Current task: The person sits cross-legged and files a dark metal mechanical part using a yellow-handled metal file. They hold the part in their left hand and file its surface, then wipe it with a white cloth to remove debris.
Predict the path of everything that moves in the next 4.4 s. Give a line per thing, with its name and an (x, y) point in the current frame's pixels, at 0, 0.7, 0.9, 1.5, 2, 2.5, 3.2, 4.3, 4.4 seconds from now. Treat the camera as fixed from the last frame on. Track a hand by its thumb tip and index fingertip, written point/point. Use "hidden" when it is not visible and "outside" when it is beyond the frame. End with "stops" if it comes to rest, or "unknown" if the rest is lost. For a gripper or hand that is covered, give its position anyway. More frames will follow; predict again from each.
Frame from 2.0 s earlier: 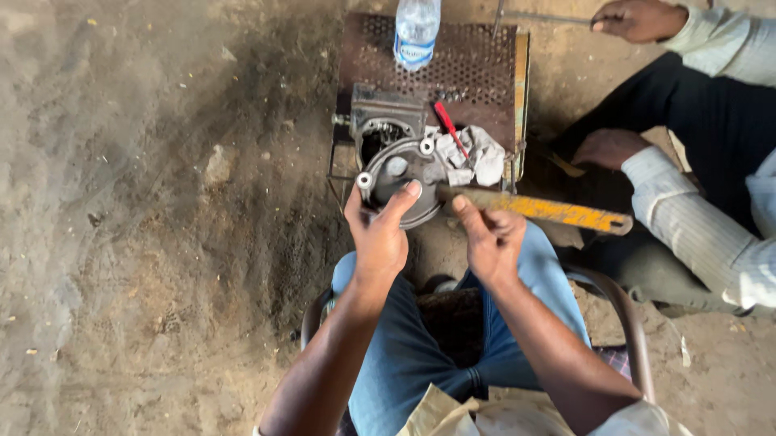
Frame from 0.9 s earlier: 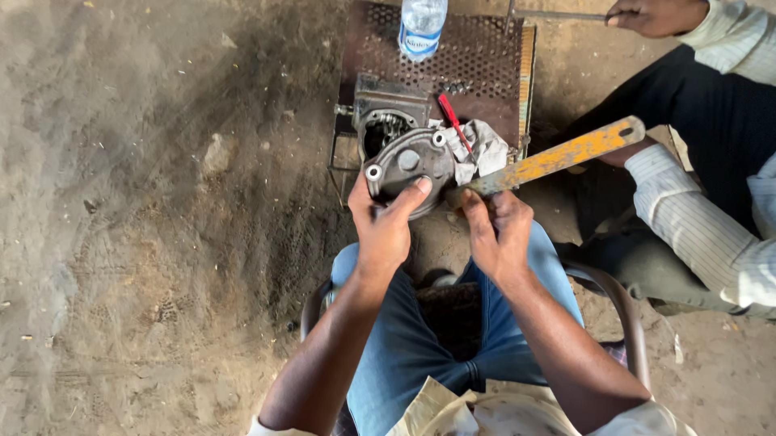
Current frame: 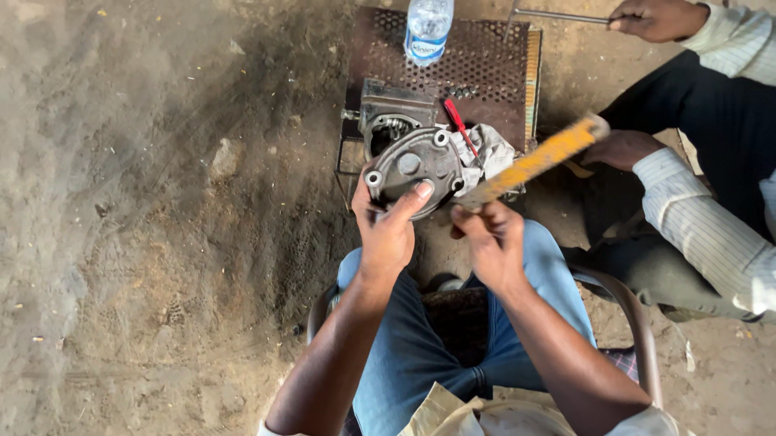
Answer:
round dark metal engine cover: (415, 173) (417, 173) (416, 173) (430, 169) (439, 191) (425, 185) (417, 173) stops
flat yellow metal file blade: (527, 167) (504, 186) (490, 192) (531, 163) (527, 90) (531, 98) (515, 135) (508, 132) (515, 132)
left hand: (426, 187)/(400, 152) (376, 181)/(394, 150) (374, 183)/(391, 150) (394, 192)/(403, 147) (452, 206)/(446, 176) (446, 190)/(442, 164) (438, 184)/(430, 156) stops
right hand: (460, 210)/(457, 216) (440, 214)/(440, 231) (439, 216)/(446, 237) (487, 188)/(485, 184) (490, 158)/(493, 167) (480, 174)/(490, 191) (460, 194)/(469, 214) (467, 194)/(468, 201) (464, 194)/(468, 205)

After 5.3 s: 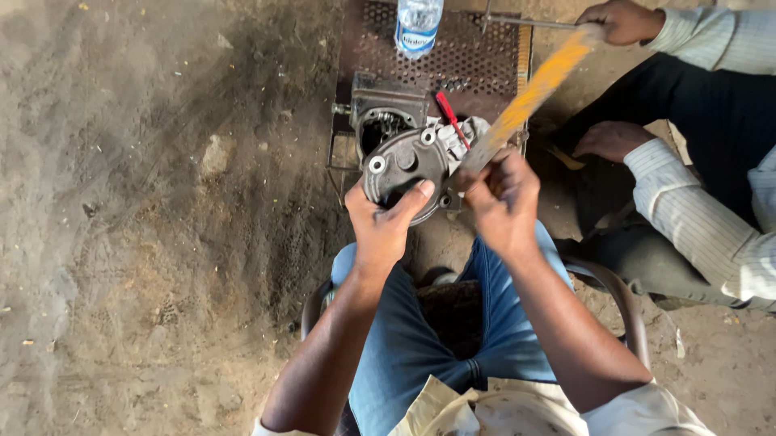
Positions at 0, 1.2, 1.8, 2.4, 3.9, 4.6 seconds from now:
round dark metal engine cover: (409, 176) (396, 167) (394, 167) (384, 171) (411, 171) (429, 181)
flat yellow metal file blade: (525, 105) (503, 156) (495, 160) (498, 179) (540, 164) (537, 79)
left hand: (426, 184)/(416, 154) (415, 179)/(404, 156) (412, 178)/(400, 158) (397, 176)/(383, 163) (412, 189)/(407, 152) (408, 194)/(428, 162)
right hand: (465, 174)/(474, 167) (439, 199)/(450, 189) (431, 209)/(440, 201) (433, 207)/(443, 199) (476, 187)/(477, 181) (486, 151)/(477, 117)

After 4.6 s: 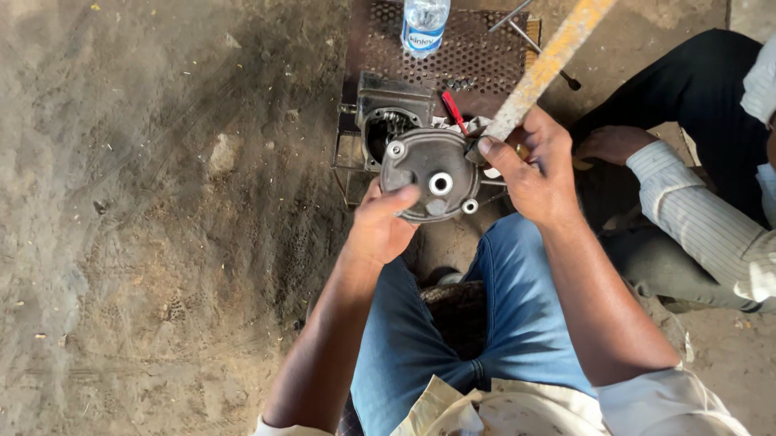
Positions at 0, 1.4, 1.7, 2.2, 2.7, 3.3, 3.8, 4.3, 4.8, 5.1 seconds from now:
round dark metal engine cover: (430, 177) (408, 166) (404, 162) (399, 159) (406, 160) (406, 162) (414, 166) (402, 158) stops
flat yellow metal file blade: (541, 74) (539, 126) (539, 130) (537, 147) (575, 123) (544, 121) (582, 100) (530, 135) (544, 135) (543, 137)
left hand: (410, 190)/(430, 158) (416, 178)/(409, 160) (412, 176)/(406, 161) (404, 172)/(397, 160) (414, 175)/(407, 159) (418, 176)/(414, 158) (426, 180)/(422, 161) (410, 171)/(404, 158) (403, 172)/(396, 157) (411, 172)/(404, 158)
right hand: (488, 146)/(480, 112) (462, 181)/(468, 180) (457, 179)/(466, 181) (452, 189)/(457, 186) (480, 162)/(488, 159) (462, 173)/(467, 170) (476, 151)/(484, 148) (451, 181)/(458, 178) (466, 174)/(470, 173) (456, 181)/(464, 172)

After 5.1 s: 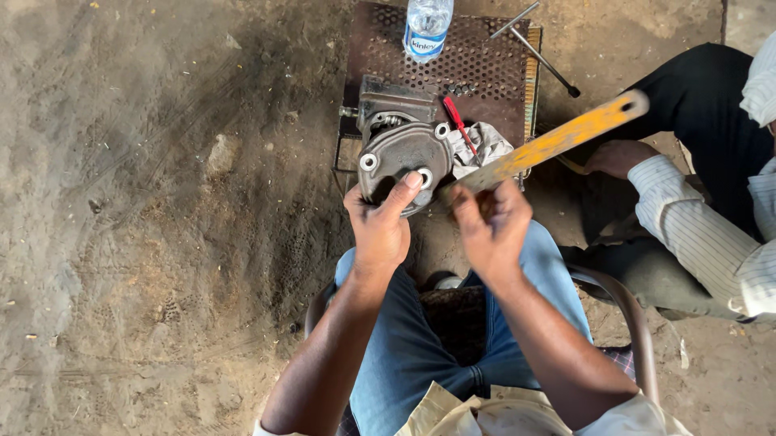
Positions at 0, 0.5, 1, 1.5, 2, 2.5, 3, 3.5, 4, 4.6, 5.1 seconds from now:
round dark metal engine cover: (406, 168) (410, 172) (417, 179) (428, 184) (427, 184) (425, 191) (422, 174) (405, 169) (411, 172) (407, 168) (412, 175)
flat yellow metal file blade: (544, 148) (568, 127) (574, 131) (555, 201) (515, 240) (536, 137) (548, 154) (556, 184) (564, 161) (543, 166) (578, 144)
left hand: (413, 180)/(407, 166) (421, 186)/(413, 169) (431, 189)/(427, 168) (447, 198)/(445, 190) (447, 199)/(444, 189) (386, 178)/(402, 180) (374, 168)/(392, 174) (409, 177)/(400, 156) (422, 183)/(412, 161) (413, 181)/(405, 155) (422, 188)/(415, 165)
right hand: (458, 190)/(466, 181) (473, 166)/(481, 164) (475, 157)/(482, 152) (450, 168)/(456, 161) (448, 187)/(444, 176) (442, 171)/(449, 166) (449, 182)/(450, 182) (473, 194)/(475, 199) (475, 183)/(478, 184) (462, 193)/(466, 195) (480, 165)/(484, 163)

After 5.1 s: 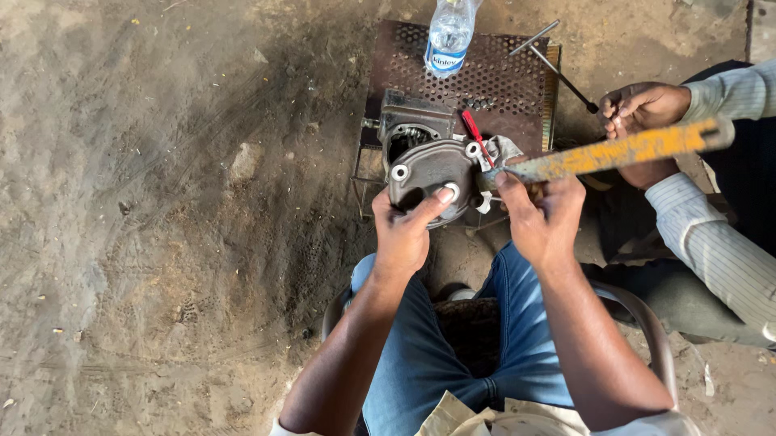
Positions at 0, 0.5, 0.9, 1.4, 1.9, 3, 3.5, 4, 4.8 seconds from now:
flat yellow metal file blade: (604, 156) (577, 174) (569, 190) (547, 202) (553, 189) (555, 143) (546, 147) (547, 152) (550, 165)
left hand: (444, 196)/(439, 173) (451, 193)/(444, 178) (434, 186)/(424, 166) (423, 189)/(424, 160) (431, 205)/(439, 159) (446, 193)/(443, 173) (443, 193)/(438, 174) (448, 193)/(443, 172) (438, 187)/(429, 167)
right hand: (504, 175)/(507, 173) (491, 204)/(493, 201) (483, 208)/(485, 206) (470, 211)/(477, 211) (490, 203)/(493, 191) (492, 190)/(494, 173) (485, 196)/(486, 191) (480, 193)/(482, 194) (478, 204)/(482, 201)

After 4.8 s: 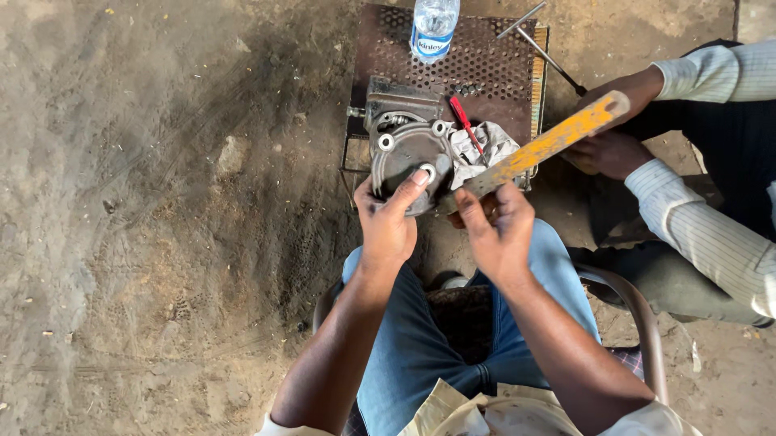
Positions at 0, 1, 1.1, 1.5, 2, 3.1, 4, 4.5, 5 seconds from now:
flat yellow metal file blade: (533, 153) (513, 176) (490, 188) (493, 153) (542, 174) (520, 209) (541, 206) (522, 204) (546, 174)
left hand: (421, 177)/(412, 158) (415, 165)/(422, 164) (418, 165)/(424, 171) (423, 172)/(426, 170) (396, 169)/(397, 156) (396, 163)/(405, 158) (402, 167)/(408, 152) (399, 170)/(407, 148) (381, 153)/(392, 142)
right hand: (463, 194)/(466, 191) (449, 205)/(455, 196) (447, 209)/(449, 197) (450, 201)/(459, 192) (467, 202)/(468, 198) (447, 197)/(454, 182) (468, 201)/(468, 201) (464, 195)/(459, 196) (480, 190)/(481, 184)

